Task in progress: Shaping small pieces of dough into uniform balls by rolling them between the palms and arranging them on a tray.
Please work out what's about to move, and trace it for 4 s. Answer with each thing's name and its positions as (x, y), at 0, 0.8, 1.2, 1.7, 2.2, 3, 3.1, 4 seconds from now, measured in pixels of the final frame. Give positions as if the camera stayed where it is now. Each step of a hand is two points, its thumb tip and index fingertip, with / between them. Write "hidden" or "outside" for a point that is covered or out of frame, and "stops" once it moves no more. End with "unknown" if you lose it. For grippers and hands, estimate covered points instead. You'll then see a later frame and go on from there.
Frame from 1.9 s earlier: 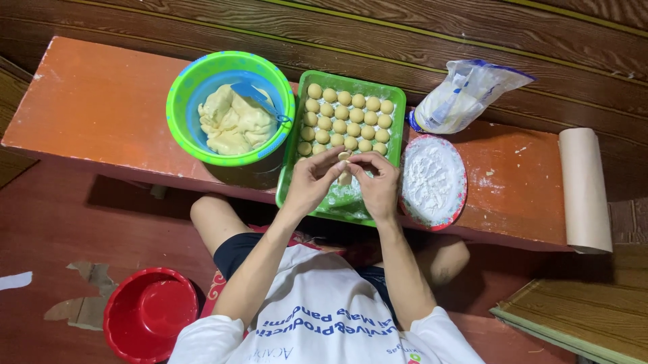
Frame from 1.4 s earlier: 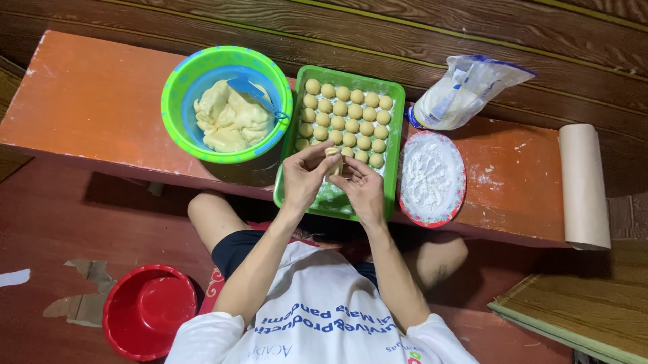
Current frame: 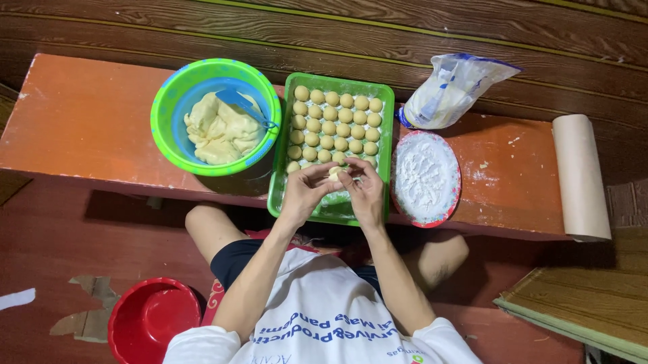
small piece of pale dough: (336, 174) (347, 182) (335, 176) (334, 173) hidden hidden hidden hidden
left hand: (348, 186)/(339, 163) (348, 197)/(344, 172) (331, 176)/(332, 165) (332, 176)/(332, 167) (359, 198)/(351, 170) (321, 196)/(329, 144) (327, 172)/(337, 140) (305, 181)/(321, 139)
right hand: (338, 172)/(343, 159) (342, 181)/(345, 166) (342, 184)/(342, 166) (337, 181)/(340, 172) (355, 164)/(356, 145) (333, 199)/(328, 147) (336, 191)/(331, 132) (324, 206)/(322, 147)

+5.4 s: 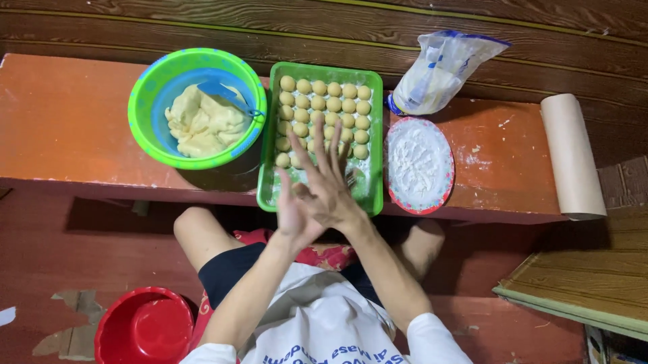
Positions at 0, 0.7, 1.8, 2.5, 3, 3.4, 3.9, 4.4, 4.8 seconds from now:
small piece of pale dough: hidden hidden (311, 208) (308, 203) (305, 199) (308, 181) (300, 186) hidden hidden
left hand: (268, 168)/(317, 148) (303, 201)/(317, 180) (267, 172)/(309, 144) (284, 181)/(325, 170) (255, 157)/(298, 126) (294, 156)/(310, 129) (293, 151)/(291, 127) (226, 168)/(271, 138) (277, 177)/(267, 138)
right hand: (286, 207)/(289, 151) (307, 190)/(296, 147) (316, 206)/(309, 140) (315, 200)/(309, 141) (304, 210)/(302, 140) (318, 175)/(317, 148) (297, 200)/(297, 159) (251, 198)/(252, 139) (265, 181)/(266, 134)

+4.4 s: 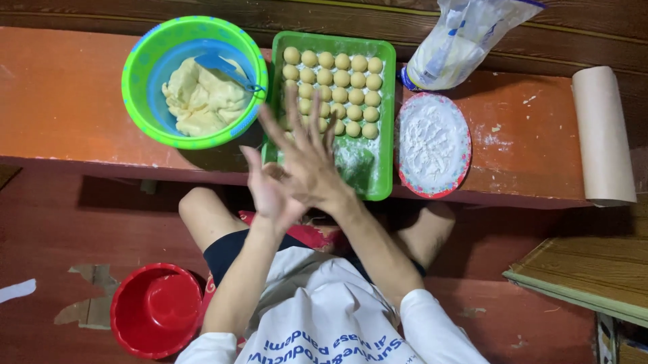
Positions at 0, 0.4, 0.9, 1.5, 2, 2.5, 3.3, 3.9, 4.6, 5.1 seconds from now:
left hand: (223, 148)/(271, 115) (278, 158)/(266, 114) (256, 126)/(254, 119) (278, 143)/(283, 139) (312, 183)/(325, 145) (330, 171)/(335, 155) (296, 158)/(297, 151) (298, 158)/(301, 152) stops
right hand: (250, 181)/(249, 117) (265, 163)/(265, 111) (343, 179)/(351, 161) (305, 178)/(314, 156) (356, 165)/(350, 150) (363, 162)/(359, 157) (339, 170)/(356, 162) (337, 171)/(354, 163) (339, 172)/(353, 160) (339, 163)/(352, 152)

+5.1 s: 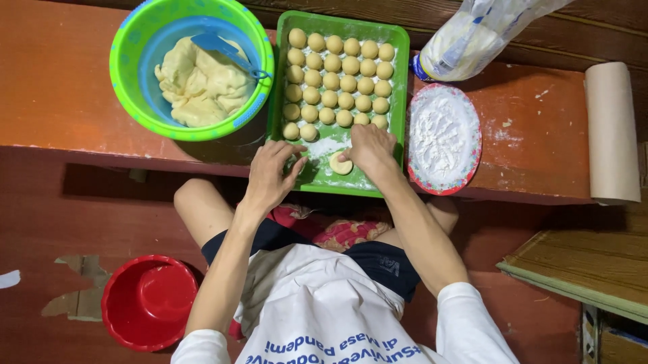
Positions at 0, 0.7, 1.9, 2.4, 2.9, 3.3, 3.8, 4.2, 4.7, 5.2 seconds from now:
left hand: (305, 158)/(307, 152) (307, 163)/(308, 157) (311, 161)/(308, 156) (315, 166)/(308, 155) (314, 166)/(308, 155) (314, 166)/(309, 156) (316, 172)/(315, 155) (333, 171)/(344, 160) (334, 167)/(338, 166) (318, 176)/(316, 167)
right hand: (343, 161)/(356, 149) (334, 166)/(345, 157) (334, 162)/(343, 158) (341, 164)/(353, 157) (346, 170)/(355, 161) (332, 167)/(343, 157) (360, 142)/(375, 152) (373, 144)/(376, 142) (373, 144)/(373, 137) (364, 147)/(364, 142)

